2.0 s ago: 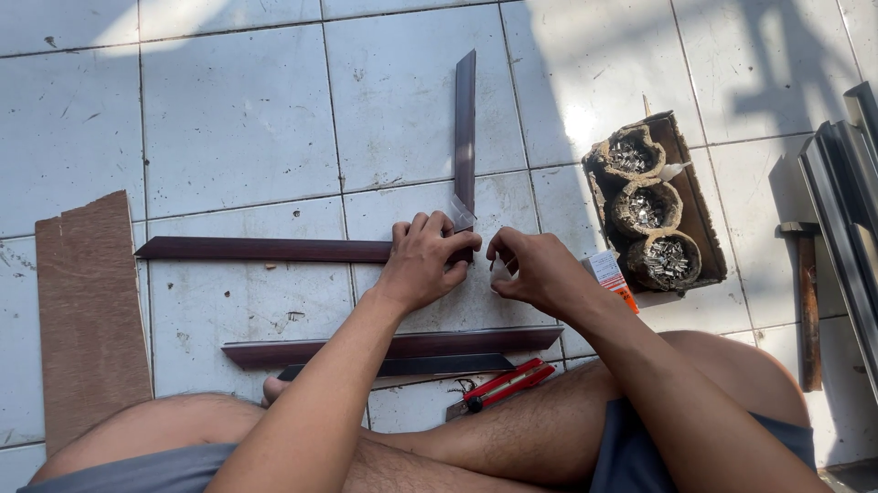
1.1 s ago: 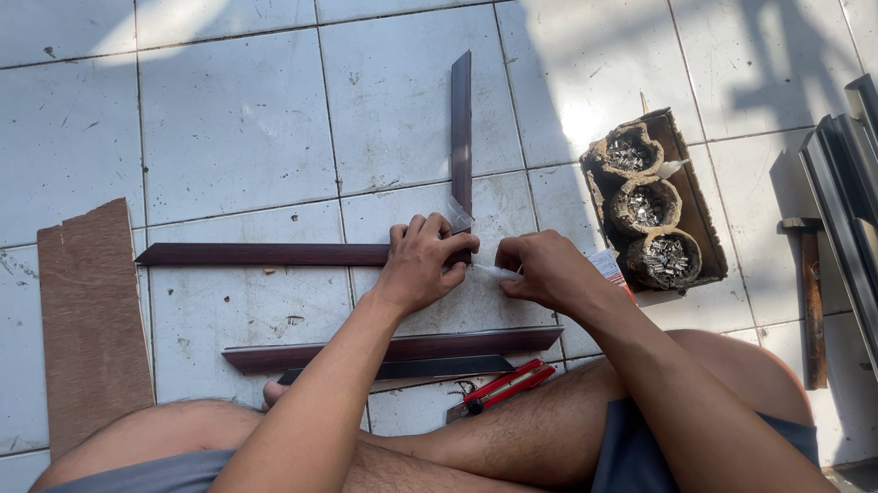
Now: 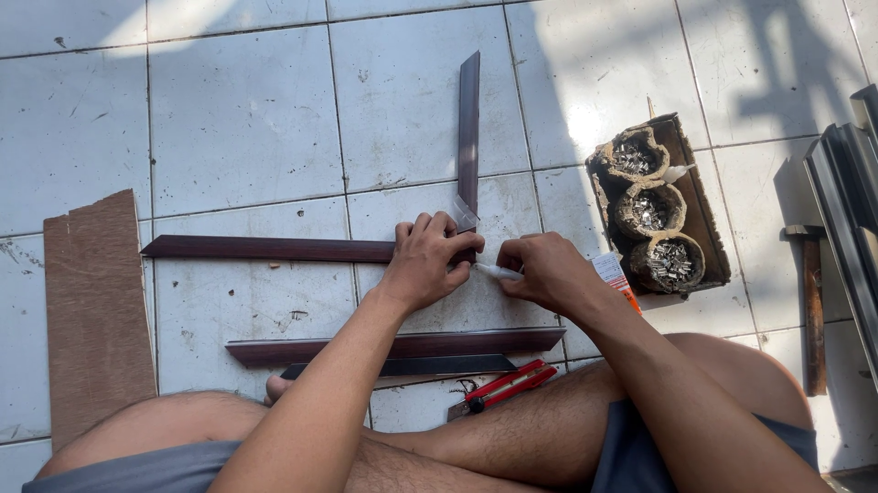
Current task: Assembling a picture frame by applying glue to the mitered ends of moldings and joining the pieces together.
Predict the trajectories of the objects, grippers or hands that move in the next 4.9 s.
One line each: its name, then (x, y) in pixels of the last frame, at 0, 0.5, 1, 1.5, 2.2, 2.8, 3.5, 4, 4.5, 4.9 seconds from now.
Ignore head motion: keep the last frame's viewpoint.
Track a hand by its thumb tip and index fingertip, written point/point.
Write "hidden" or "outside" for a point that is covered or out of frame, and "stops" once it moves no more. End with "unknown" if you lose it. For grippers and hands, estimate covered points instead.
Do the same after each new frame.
small white glue bottle: (502, 273) (501, 271) (502, 270) (503, 270) (504, 271) (503, 270) (546, 218) (535, 227) (507, 257) (565, 216)
right hand: (506, 280)/(504, 270) (499, 279)/(502, 267) (499, 276)/(499, 264) (500, 274)/(498, 264) (499, 273)/(497, 265) (499, 271)/(496, 263) (539, 225)/(543, 206) (532, 257)/(535, 235) (515, 266)/(513, 249) (553, 223)/(559, 205)

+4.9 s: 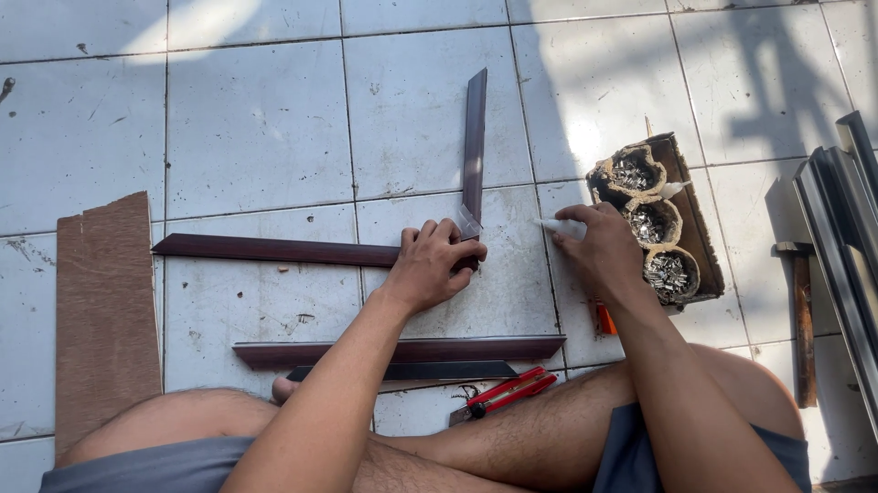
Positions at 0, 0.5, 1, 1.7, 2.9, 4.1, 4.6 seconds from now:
L-shaped dark frame molding assembly: (469, 259) (464, 251) (463, 252) (479, 265) (469, 277) (456, 269) (449, 268)
left hand: (467, 272)/(479, 258) (456, 269)/(467, 218) (455, 269)/(463, 222) (466, 274)/(477, 231) (419, 254)/(407, 257) (450, 256)/(402, 212) (440, 258)/(392, 194)
right hand: (556, 234)/(561, 217) (481, 274)/(499, 218) (485, 272)/(487, 265) (500, 243)/(470, 257) (479, 242)/(465, 250) (468, 277)/(477, 258) (464, 279)/(462, 263)

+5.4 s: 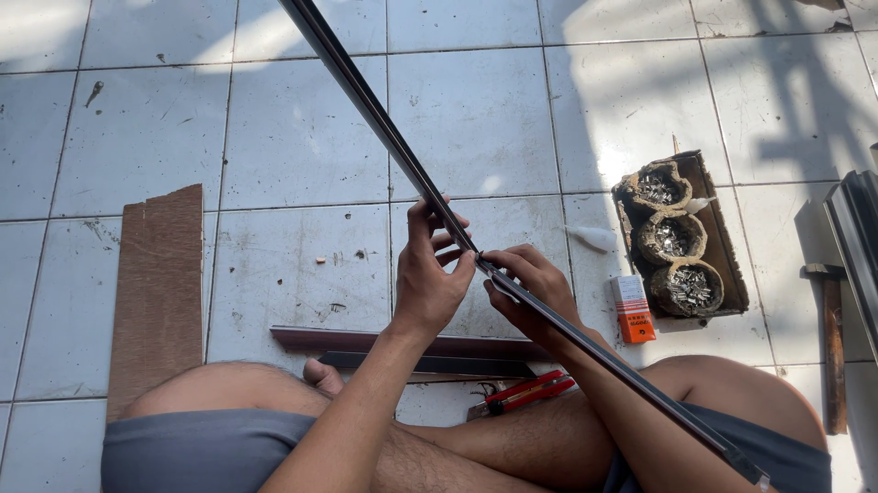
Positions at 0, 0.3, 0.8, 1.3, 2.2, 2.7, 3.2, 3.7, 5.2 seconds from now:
L-shaped dark frame molding assembly: (480, 262) (482, 263) (487, 259) (472, 263) (478, 278) (475, 275) (472, 270) (472, 275) (476, 281)
small white glue bottle: (595, 238) (595, 238) (595, 238) (595, 238) (588, 245) (585, 248) (526, 263) (520, 280) (517, 279)
left hand: (470, 256)/(444, 200) (471, 255)/(443, 194) (460, 266)/(441, 194) (481, 281)/(470, 237) (470, 279)/(489, 253) (471, 281)/(486, 250) (463, 275)/(482, 247) (463, 269)/(482, 245) (467, 275)/(489, 251)
right hand: (491, 281)/(483, 256) (494, 278)/(484, 255) (494, 274)/(486, 249) (486, 281)/(473, 254) (591, 225)/(586, 194) (575, 253)/(577, 237) (526, 251)/(510, 242) (511, 290)/(502, 276) (505, 291)/(501, 281)

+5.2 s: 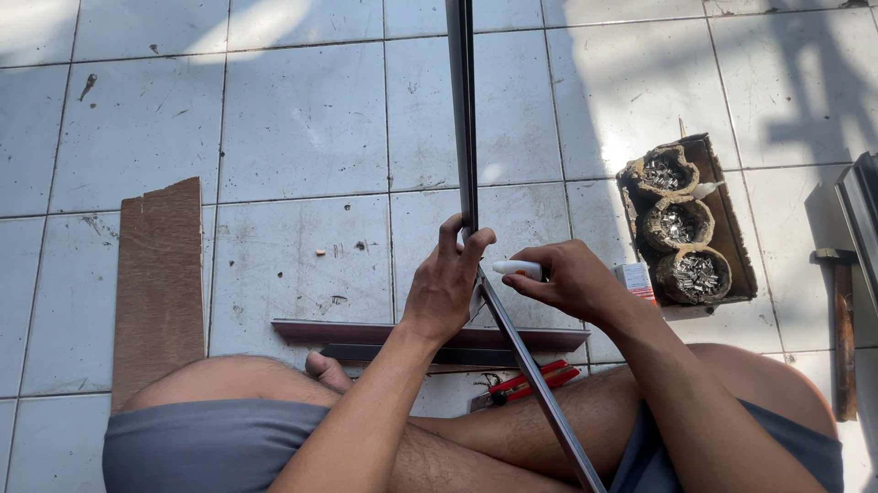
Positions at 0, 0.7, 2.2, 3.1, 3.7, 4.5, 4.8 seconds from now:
L-shaped dark frame molding assembly: (479, 271) (478, 271) (475, 261) (492, 260) stops
small white glue bottle: (520, 268) (518, 268) (581, 225) stops
right hand: (509, 281)/(504, 271) (509, 277)/(506, 271) (514, 247)/(519, 249) (496, 239)/(496, 260) (515, 227)/(506, 238) (492, 253)/(481, 259) (495, 247)/(490, 273)

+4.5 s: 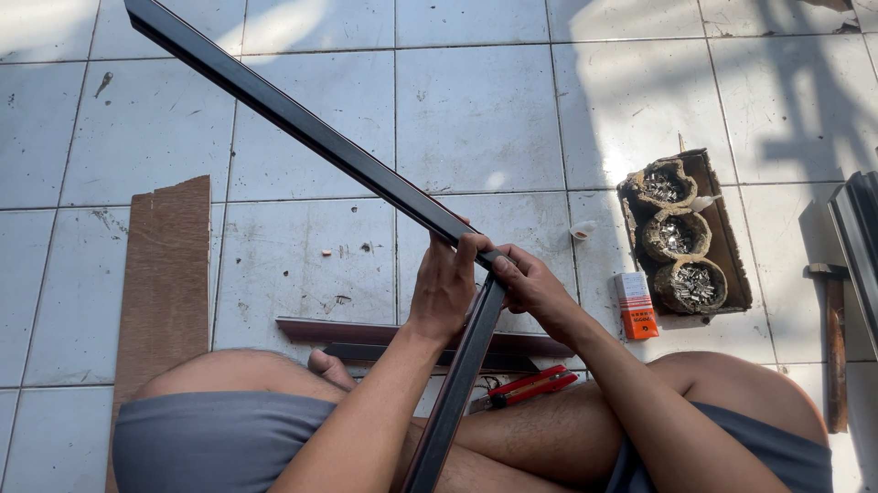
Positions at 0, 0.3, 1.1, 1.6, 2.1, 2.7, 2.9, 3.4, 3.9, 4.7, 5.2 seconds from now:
L-shaped dark frame molding assembly: (498, 267) (499, 268) (502, 272) (503, 274) (506, 270) (479, 257) (486, 265) (490, 274) (505, 243) (497, 267) (487, 271)
small white glue bottle: (583, 231) (583, 231) (583, 231) (583, 231) (583, 231) (583, 231) (583, 231) (583, 231) (583, 231) (543, 256) (521, 270)
left hand: (481, 263)/(488, 250) (486, 273)/(491, 251) (483, 270)/(491, 250) (483, 268)/(499, 249) (497, 268)/(495, 252) (495, 278)/(485, 221) (470, 251)/(456, 211) (465, 225)/(422, 207) (524, 260)/(515, 240) (422, 232)/(411, 235) (431, 233)/(400, 237)
right hand: (495, 257)/(484, 263) (498, 252)/(492, 277) (495, 252)/(486, 280) (504, 244)/(491, 283) (528, 234)/(492, 258) (504, 259)/(486, 238) (522, 243)/(502, 244) (521, 239)/(502, 243) (504, 263)/(505, 237) (571, 226)/(572, 215) (511, 283)/(511, 281)

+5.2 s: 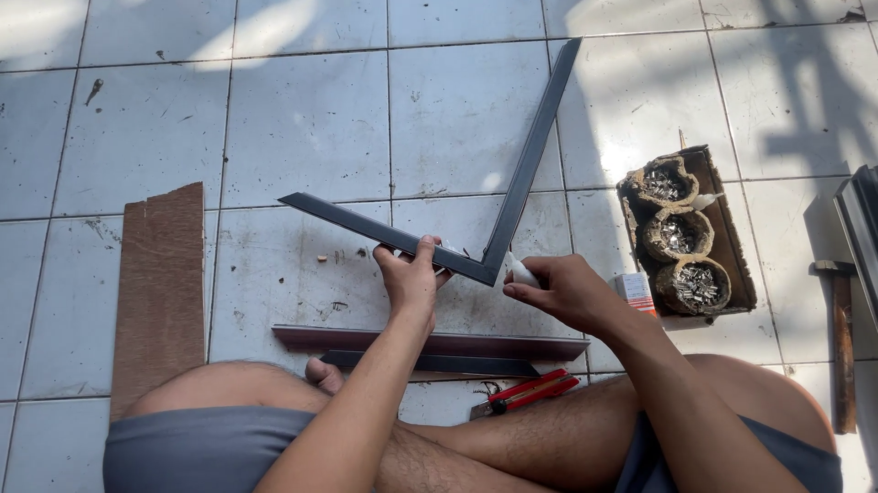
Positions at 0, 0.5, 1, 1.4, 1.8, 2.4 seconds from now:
small white glue bottle: (521, 274) (519, 285) (518, 282) (519, 281) (518, 281) (581, 219)
right hand: (511, 287)/(512, 285) (511, 298)/(512, 297) (506, 294)/(512, 295) (507, 292)/(513, 295) (506, 288)/(514, 297) (573, 223)/(576, 211)

